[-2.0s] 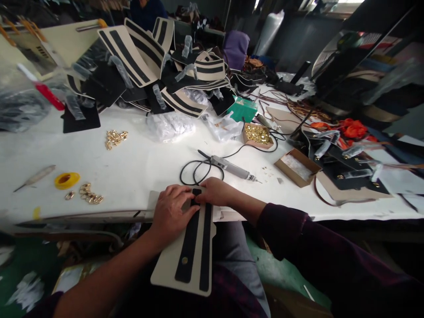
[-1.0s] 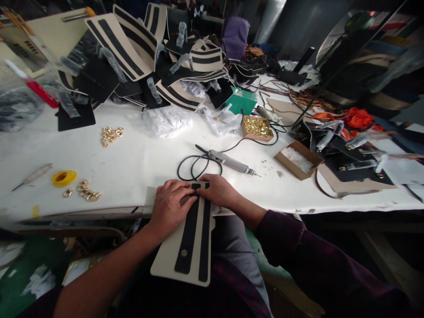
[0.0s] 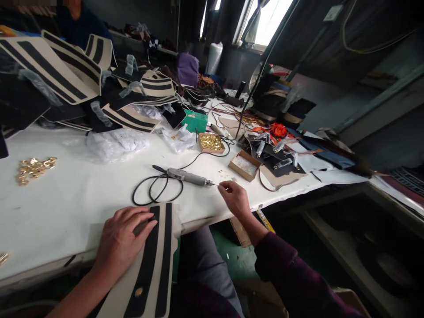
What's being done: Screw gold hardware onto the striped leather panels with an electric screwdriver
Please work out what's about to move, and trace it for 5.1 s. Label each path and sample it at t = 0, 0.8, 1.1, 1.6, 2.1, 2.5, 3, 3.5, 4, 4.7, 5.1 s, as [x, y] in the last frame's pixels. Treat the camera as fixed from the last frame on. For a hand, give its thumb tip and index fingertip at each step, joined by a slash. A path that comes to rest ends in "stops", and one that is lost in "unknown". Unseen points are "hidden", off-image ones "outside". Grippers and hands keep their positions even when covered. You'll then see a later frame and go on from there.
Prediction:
right hand: [219, 188]/[219, 188] [226, 205]/[223, 205] [226, 215]/[224, 211] [198, 217]/[193, 218] [159, 218]/[156, 220] [159, 216]/[159, 218] [154, 217]/[158, 220] [155, 216]/[157, 220] [155, 217]/[158, 212] stops

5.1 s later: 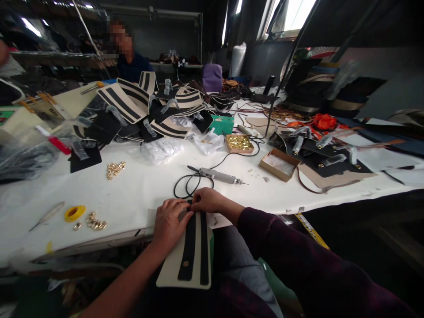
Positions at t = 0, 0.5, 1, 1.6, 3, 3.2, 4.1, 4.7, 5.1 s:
beige and black striped leather panel: [187, 244] [187, 244] [187, 246] [187, 249] [187, 249] [187, 250] [186, 246] [198, 250] [190, 225]
gray electric screwdriver: [221, 177] [221, 177] [216, 175] [200, 169] [192, 178] [190, 179] [200, 174] [213, 172] [213, 172]
small gold screw: hidden [190, 202] [190, 208] hidden hidden hidden [190, 210] [192, 213] hidden
left hand: [190, 212]/[190, 207] [190, 212]/[190, 207] [190, 212]/[190, 208] [190, 212]/[189, 208] [190, 213]/[189, 208] [190, 212]/[189, 207] [190, 212]/[186, 198] [191, 214]/[190, 196] [166, 244]/[138, 222]
right hand: [192, 210]/[195, 207] [191, 202]/[194, 205] [216, 180]/[215, 172] [183, 168]/[190, 168] [170, 191]/[179, 188] [168, 192]/[179, 192] [191, 176]/[197, 171] [202, 215]/[204, 196] [218, 233]/[209, 229]

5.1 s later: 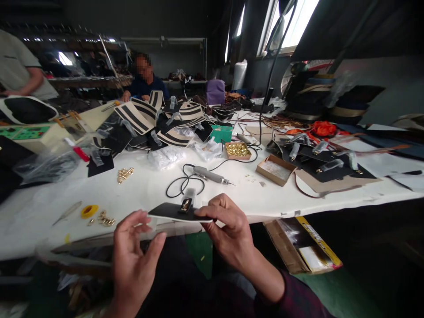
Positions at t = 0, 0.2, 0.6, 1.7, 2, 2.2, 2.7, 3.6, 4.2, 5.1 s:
beige and black striped leather panel: [180, 211] [170, 218] [172, 218] [160, 203] [158, 204] [158, 205] [172, 207] [163, 226] [161, 226] [166, 233]
left hand: [162, 230]/[141, 212] [128, 225]/[173, 225] [173, 224]/[180, 228] [179, 224]/[179, 226] [176, 225]/[180, 233] [174, 224]/[180, 233] unknown
right hand: [203, 219]/[195, 215] [204, 233]/[188, 228] [210, 228]/[199, 222] [183, 219]/[190, 238] [182, 216]/[178, 235] [182, 217]/[172, 235] [201, 208]/[201, 227] [186, 247]/[192, 252] [183, 219]/[182, 215] [177, 224]/[174, 230]

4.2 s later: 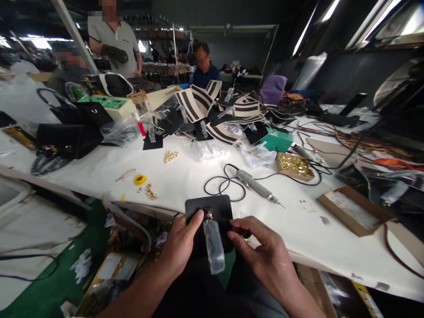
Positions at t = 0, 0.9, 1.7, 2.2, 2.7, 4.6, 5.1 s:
beige and black striped leather panel: [211, 231] [222, 234] [217, 245] [218, 246] [216, 251] outside outside
left hand: [201, 209]/[207, 210] [214, 223]/[215, 238] [226, 227]/[225, 240] [230, 231]/[230, 237] [230, 235]/[231, 245] unknown
right hand: [232, 232]/[229, 225] [222, 232]/[216, 237] [236, 234]/[233, 235] [237, 237]/[237, 240] [237, 240]/[234, 246] [402, 214]/[405, 211] [257, 212]/[253, 206]

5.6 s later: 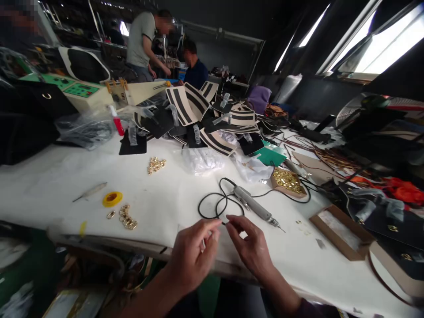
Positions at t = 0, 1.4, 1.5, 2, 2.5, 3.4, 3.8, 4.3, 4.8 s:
beige and black striped leather panel: [217, 142] [222, 148] [218, 162] [205, 307] outside outside [105, 311] outside [133, 297]
right hand: [229, 225]/[226, 220] [241, 153]/[246, 147] [243, 167]/[247, 157] [234, 241]/[230, 225] [179, 254]/[180, 241] [130, 231]/[135, 225] [141, 218]/[143, 223] [141, 215]/[144, 217] [164, 224]/[165, 225]

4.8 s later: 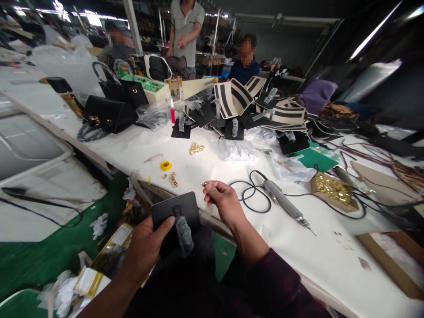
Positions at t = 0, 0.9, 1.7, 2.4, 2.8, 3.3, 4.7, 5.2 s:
beige and black striped leather panel: [179, 225] [212, 235] [212, 243] [211, 239] [225, 242] [234, 275] [234, 265] [234, 265]
gold ring hardware: [204, 185] [221, 225] [218, 227] [214, 228] [222, 224] hidden hidden hidden
left hand: [176, 215]/[176, 211] [212, 229]/[207, 220] [213, 235]/[208, 236] [210, 233]/[206, 226] [216, 270]/[223, 228] [227, 245]/[240, 228] [242, 238]/[247, 229] [244, 232]/[246, 229]
right hand: [205, 184]/[203, 187] [224, 229]/[219, 233] [221, 238]/[216, 235] [213, 246]/[213, 228] [211, 257]/[225, 228] [245, 241]/[239, 232] [250, 236]/[254, 234] [253, 236]/[257, 235]

